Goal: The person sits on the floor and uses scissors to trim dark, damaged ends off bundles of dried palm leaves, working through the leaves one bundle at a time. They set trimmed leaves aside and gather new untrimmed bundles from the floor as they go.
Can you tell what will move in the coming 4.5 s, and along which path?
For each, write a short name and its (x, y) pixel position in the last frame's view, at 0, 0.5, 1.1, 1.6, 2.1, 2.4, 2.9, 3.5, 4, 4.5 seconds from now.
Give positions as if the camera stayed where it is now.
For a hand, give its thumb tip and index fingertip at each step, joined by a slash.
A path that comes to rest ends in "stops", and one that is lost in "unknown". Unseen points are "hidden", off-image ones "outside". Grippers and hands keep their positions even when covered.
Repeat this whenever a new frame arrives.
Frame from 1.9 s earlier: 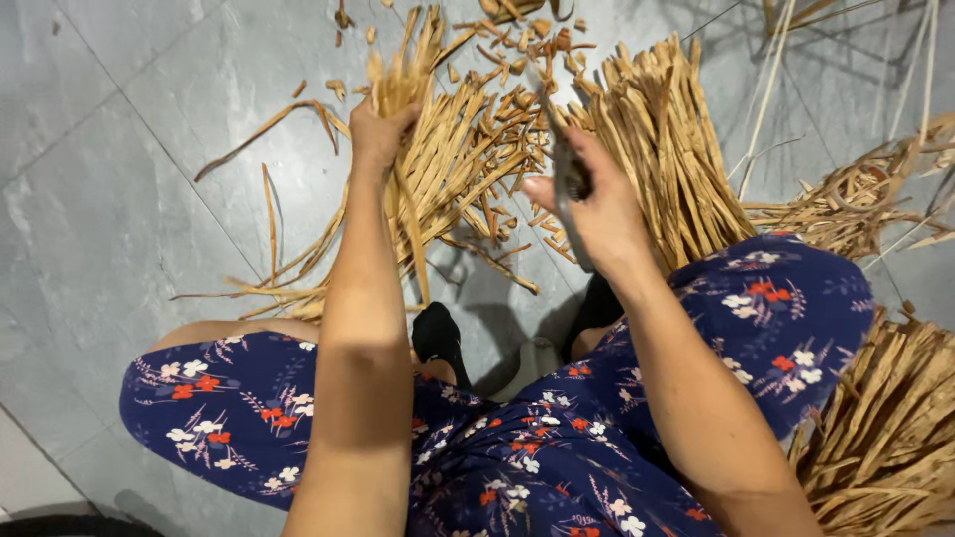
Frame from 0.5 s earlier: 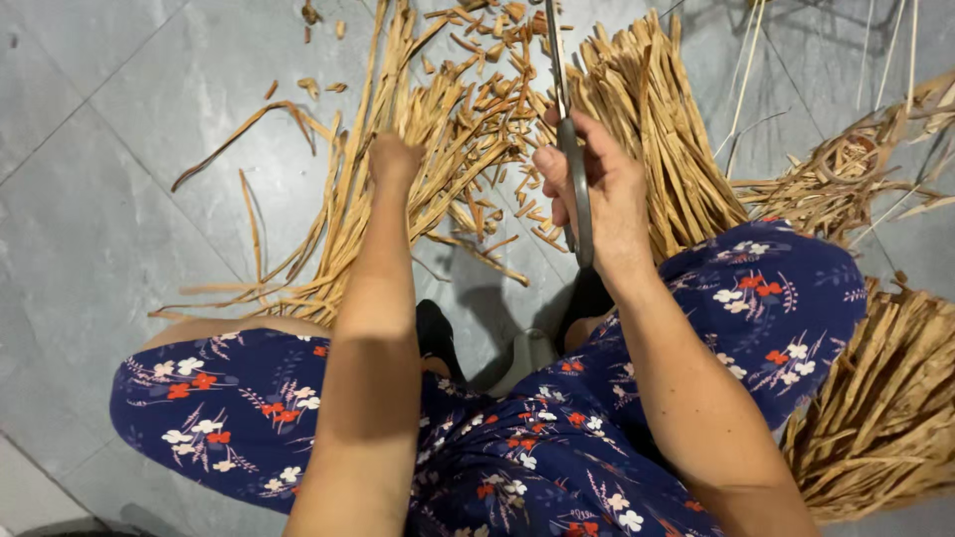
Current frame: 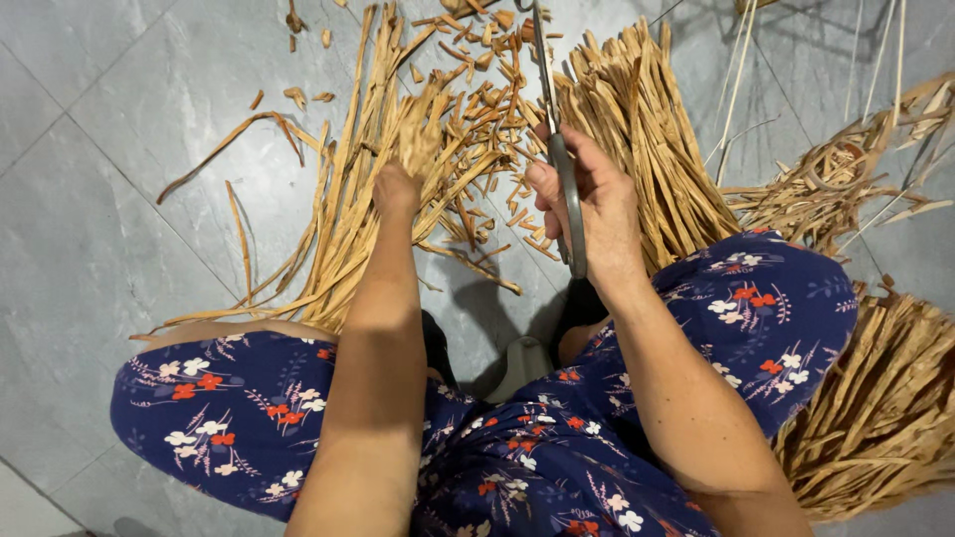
dark metal scissors: (557, 143) (582, 161) (548, 183) (545, 196) (536, 200) (539, 205) (544, 209) (691, 256) (688, 236) (699, 223)
bundle of dried palm leaves: (409, 161) (400, 156) (432, 203) (433, 192) (466, 206) (470, 209) (458, 227) (485, 231) (470, 285) (470, 218)
left hand: (427, 171)/(405, 167) (425, 118)/(421, 106) (456, 170)/(452, 136) (452, 143)/(448, 127) (491, 166)/(485, 146) (498, 168)/(490, 151) (494, 178)/(479, 158) (525, 214)/(514, 197) (527, 248)/(526, 233) (504, 188)/(498, 161)
right hand: (531, 169)/(541, 132) (551, 190)/(571, 140) (517, 215)/(553, 149) (501, 243)/(543, 162) (495, 240)/(548, 160) (492, 244)/(551, 163) (505, 228)/(541, 172) (654, 220)/(651, 210) (651, 225)/(667, 184) (646, 232)/(694, 155)

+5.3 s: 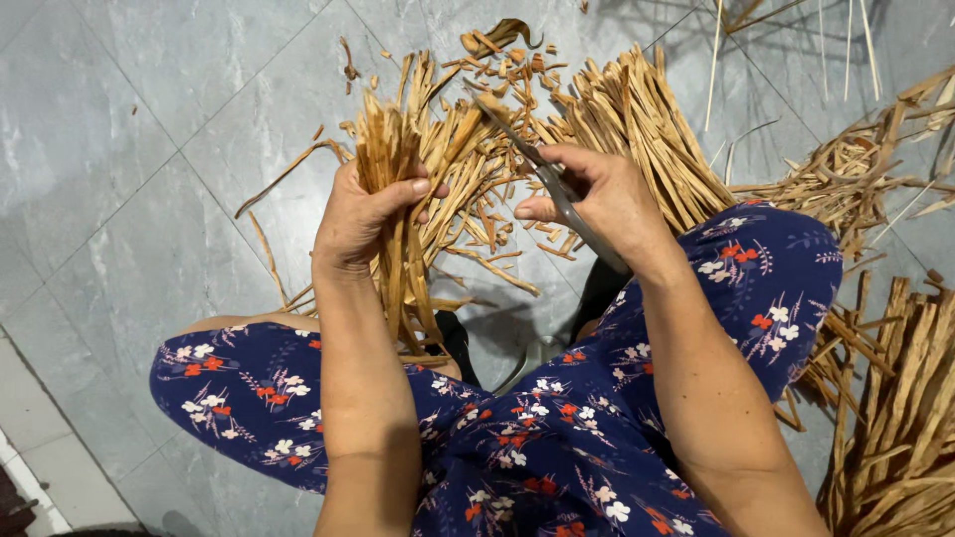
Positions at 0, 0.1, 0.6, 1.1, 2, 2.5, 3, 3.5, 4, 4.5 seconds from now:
dark metal scissors: (549, 176) (543, 175) (509, 177) (504, 176) (527, 149) (533, 143) (590, 102) (507, 95) (512, 137) outside
bundle of dried palm leaves: (394, 209) (390, 205) (430, 204) (459, 210) (462, 219) (479, 236) (413, 171) (303, 64) (440, 12) (503, 65)
left hand: (422, 182)/(421, 167) (417, 180)/(414, 164) (451, 165)/(443, 147) (478, 170)/(468, 147) (485, 183)/(480, 166) (506, 199)/(506, 176) unknown
right hand: (518, 214)/(528, 164) (514, 208)/(522, 169) (473, 225)/(510, 144) (466, 205)/(494, 153) (491, 171)/(506, 136) (513, 174)/(525, 106) (547, 133)/(565, 86) (454, 182)/(499, 53) (445, 101)/(467, 26) outside

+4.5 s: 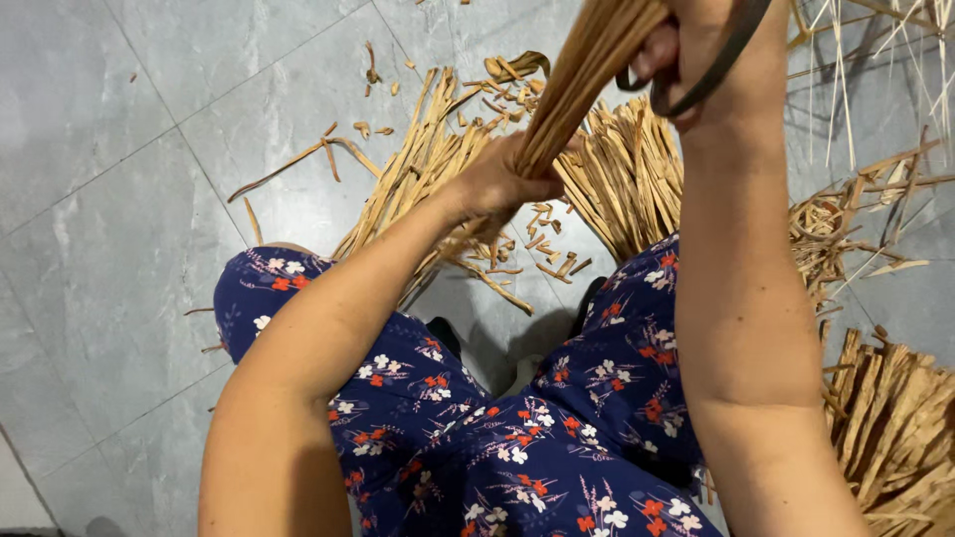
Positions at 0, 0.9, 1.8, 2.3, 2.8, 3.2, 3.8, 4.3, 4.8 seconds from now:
dark metal scissors: (716, 52) outside (606, 65) (539, 117) (535, 112) (572, 92) (602, 91) (496, 168) (490, 147)
bundle of dried palm leaves: (567, 97) (253, 7) (244, 39) (236, 42) (244, 36) (276, 59) (230, 56) (214, 55) (238, 61)
left hand: (561, 197)/(567, 162) outside/(142, 3) (94, 9)/(156, 40) (83, 31)/(145, 53) (86, 16)/(149, 47) (112, 20)/(172, 57) (73, 58)/(129, 83) (63, 61)/(127, 84) (88, 42)/(151, 73)
right hand: outside outside (574, 72)/(572, 55) (523, 142)/(525, 99) (511, 139)/(513, 110) (556, 105)/(546, 100) (578, 103)/(562, 99) (462, 196)/(477, 155) (454, 172)/(473, 142)

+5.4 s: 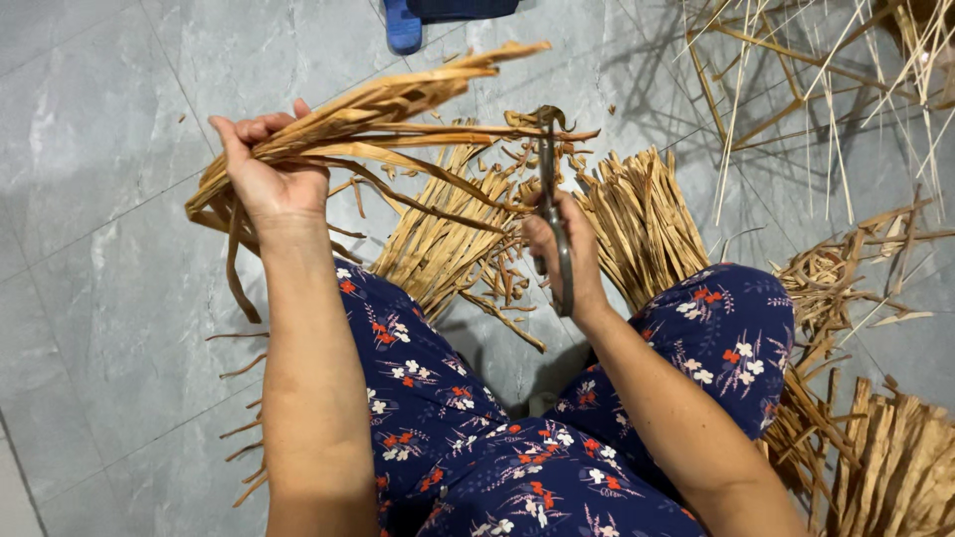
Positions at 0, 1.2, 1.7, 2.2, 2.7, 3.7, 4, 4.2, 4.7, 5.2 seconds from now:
dark metal scissors: (551, 212) (550, 204) (562, 218) (558, 246) (545, 237) (538, 234) (587, 207) (567, 228) (498, 264) (493, 261)
bundle of dried palm leaves: (313, 131) (322, 136) (312, 176) (310, 169) (334, 179) (343, 183) (300, 155) (290, 144) (283, 140) (289, 151)
left hand: (204, 122)/(244, 143) (226, 119)/(256, 141) (171, 100)/(222, 139) (159, 108)/(230, 151) (214, 113)/(275, 159) (217, 121)/(279, 167) (160, 135)/(213, 161) (161, 150)/(208, 166) (157, 158)/(202, 168) (175, 148)/(218, 169)
right hand: (523, 220)/(526, 209) (527, 212)/(526, 204) (542, 244)/(544, 208) (535, 274)/(539, 235) (517, 265)/(533, 230) (515, 250)/(520, 243) (566, 219)/(560, 207) (546, 239)/(541, 225) (485, 275)/(477, 271) (486, 256)/(473, 269)

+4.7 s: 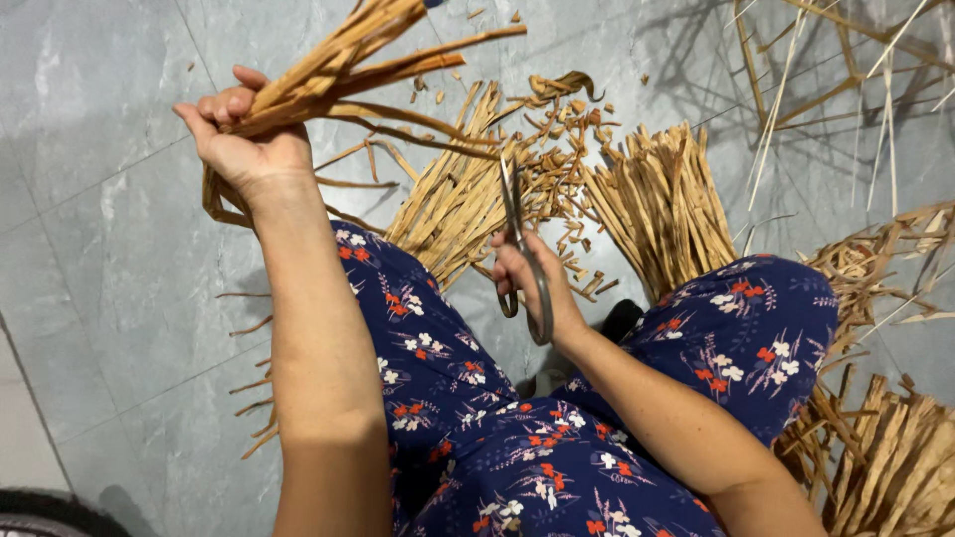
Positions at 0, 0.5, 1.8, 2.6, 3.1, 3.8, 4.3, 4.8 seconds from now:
dark metal scissors: (518, 239) (512, 236) (512, 233) (487, 126) (533, 112) (800, 278) hidden hidden
bundle of dried palm leaves: (298, 95) (305, 108) (309, 109) (419, 118) (417, 103) (604, 157) (689, 242) (687, 241)
left hand: (168, 108)/(214, 121) (186, 98)/(231, 123) (188, 95)/(236, 119) (409, 54)/(435, 88) (399, 44)/(428, 59) (556, 86)/(559, 95) (704, 210)/(666, 225) (700, 225)/(657, 238)
right hand: (504, 250)/(495, 246) (506, 230)/(490, 243) (506, 223)/(490, 241) (495, 164)/(509, 96) (560, 148)/(551, 97) (801, 299)/(806, 255) (753, 447)/(763, 423) (740, 441)/(748, 424)

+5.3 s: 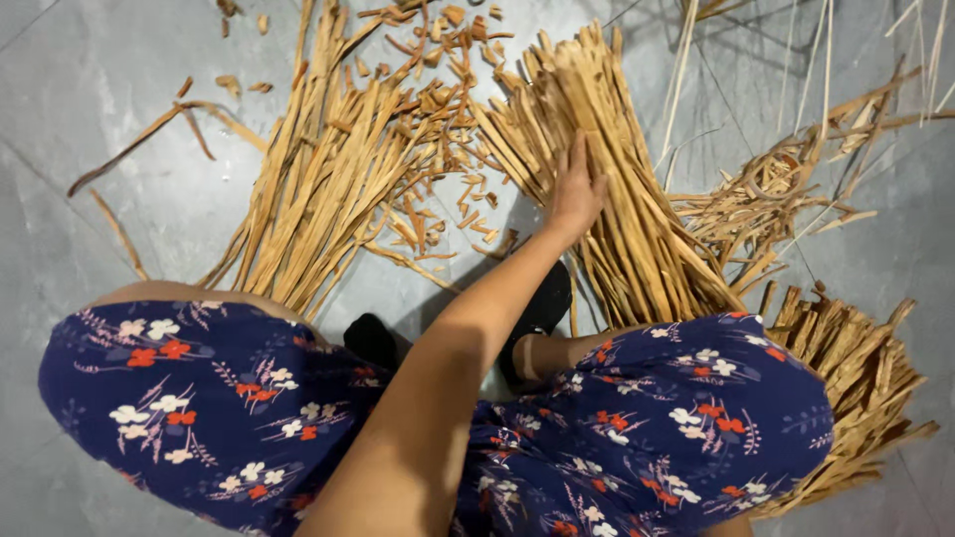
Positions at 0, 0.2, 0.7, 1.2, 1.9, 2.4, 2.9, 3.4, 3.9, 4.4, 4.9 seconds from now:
dark metal scissors: hidden hidden hidden hidden (784, 328) (520, 146) (480, 199) (485, 209) (450, 210) (411, 220) (413, 219)
bundle of dried palm leaves: (615, 179) (594, 173) (594, 173) (594, 173) hidden hidden hidden hidden hidden hidden hidden
single dried palm leaf: hidden hidden hidden (335, 159) (381, 124) (422, 263) (342, 176) (351, 177) (340, 179) (369, 189) (378, 210)
left hand: (606, 170)/(579, 123) (564, 162)/(565, 141) (340, 165)/(334, 149) (333, 168)/(325, 158) (356, 164)/(390, 160) (402, 292)/(414, 249) (320, 205)/(347, 179) (328, 195)/(355, 176) (321, 180)/(332, 162) (362, 181)/(355, 160) (359, 181)/(363, 164)
right hand: (679, 377)/(688, 361) (697, 372)/(706, 356) (824, 374)/(832, 360) (716, 453)/(726, 452) (743, 330)/(822, 245) (454, 194)/(485, 106) (459, 260)/(461, 172) (451, 252)/(458, 208) (407, 268)/(440, 179) (361, 272)/(407, 171) (364, 262)/(404, 189)

